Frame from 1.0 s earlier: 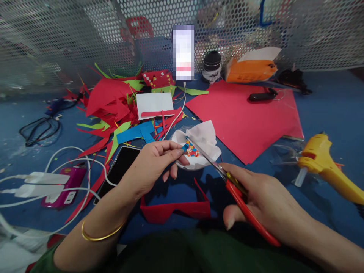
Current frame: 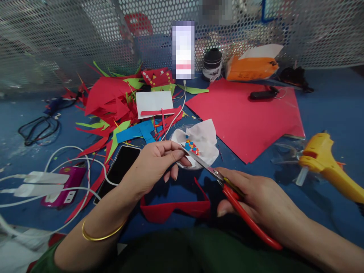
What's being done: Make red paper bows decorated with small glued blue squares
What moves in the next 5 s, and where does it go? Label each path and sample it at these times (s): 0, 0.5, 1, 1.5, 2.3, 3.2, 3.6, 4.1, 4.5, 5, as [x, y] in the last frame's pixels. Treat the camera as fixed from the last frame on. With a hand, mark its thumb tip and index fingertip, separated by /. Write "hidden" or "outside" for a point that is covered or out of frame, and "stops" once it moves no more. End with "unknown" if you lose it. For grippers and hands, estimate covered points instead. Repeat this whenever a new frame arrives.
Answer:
right hand: [211, 207]/[210, 179] [212, 202]/[214, 183] [212, 200]/[216, 186] [210, 222]/[213, 177] [212, 212]/[211, 174] [214, 210]/[214, 176] [213, 227]/[213, 174] [210, 210]/[212, 183] [212, 201]/[217, 187] [211, 202]/[219, 193]

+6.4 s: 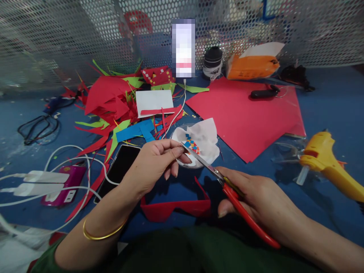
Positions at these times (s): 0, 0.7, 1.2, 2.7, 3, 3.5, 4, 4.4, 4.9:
right hand: [210, 204]/[214, 184] [212, 200]/[220, 190] [211, 201]/[217, 181] [211, 199]/[215, 182] [212, 198]/[215, 182] [212, 200]/[218, 181] [209, 210]/[216, 186] [209, 205]/[220, 192] [209, 205]/[220, 193]

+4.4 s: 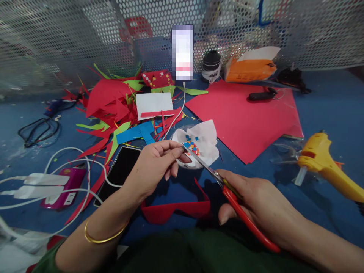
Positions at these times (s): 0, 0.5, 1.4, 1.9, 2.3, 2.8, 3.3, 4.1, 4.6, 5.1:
right hand: [209, 206]/[220, 193] [209, 207]/[220, 194] [211, 202]/[222, 195] [212, 201]/[221, 192] [212, 206]/[215, 177] [210, 204]/[215, 185] [210, 201]/[217, 190] [211, 200]/[215, 186] [210, 220]/[216, 176] [209, 210]/[215, 183]

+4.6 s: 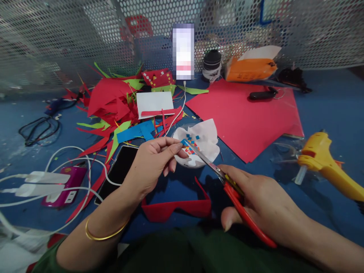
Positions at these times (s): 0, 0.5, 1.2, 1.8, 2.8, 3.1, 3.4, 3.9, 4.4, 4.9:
right hand: [211, 219]/[216, 175] [210, 209]/[215, 182] [211, 199]/[216, 185] [211, 197]/[217, 187] [210, 211]/[216, 175] [211, 226]/[216, 173] [210, 221]/[215, 174] [211, 213]/[215, 181] [212, 202]/[216, 184] [212, 200]/[218, 190]

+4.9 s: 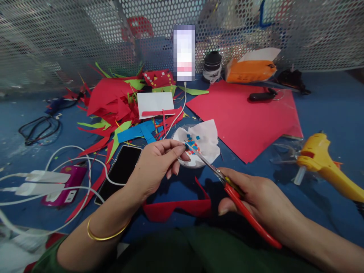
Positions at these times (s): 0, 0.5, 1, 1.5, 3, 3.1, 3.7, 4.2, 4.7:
red and yellow handled scissors: [229, 185] [232, 182] [234, 182] [234, 179] [230, 142] stops
red paper bow cutout: [177, 207] [177, 207] [177, 207] [177, 207] [177, 207] [183, 208] [207, 194] [184, 174] [199, 186]
yellow hot glue gun: [322, 160] [322, 160] [322, 160] [322, 160] [322, 160] [322, 160] [312, 159] outside [307, 170]
left hand: [187, 145]/[186, 149] [185, 146]/[186, 150] [181, 141]/[185, 149] [177, 136]/[176, 142] [176, 195]/[177, 187] [188, 212]/[187, 200] [231, 197]/[217, 187] [200, 166]/[194, 154] [217, 187]/[207, 178]
right hand: [212, 200]/[218, 190] [215, 196]/[220, 188] [218, 195]/[219, 179] [220, 200]/[219, 172] [226, 164]/[228, 155] [230, 184]/[230, 169] [328, 178]/[329, 162] [351, 192]/[346, 177] [241, 181]/[258, 169]

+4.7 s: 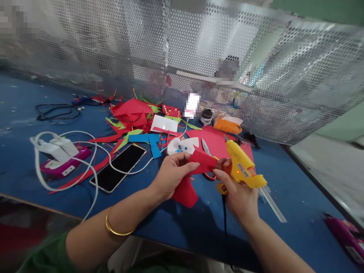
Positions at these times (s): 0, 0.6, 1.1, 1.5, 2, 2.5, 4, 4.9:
yellow hot glue gun: [243, 165] [249, 178] [221, 188] [219, 186] [219, 185] stops
left hand: [203, 164]/[197, 164] [202, 163]/[202, 164] [198, 158]/[198, 154] stops
right hand: [215, 169]/[224, 166] [221, 172]/[223, 171] [205, 185]/[210, 179] [203, 189]/[211, 182] [203, 190]/[212, 183] [203, 190]/[213, 184] [203, 187]/[215, 185] [206, 184]/[216, 185]

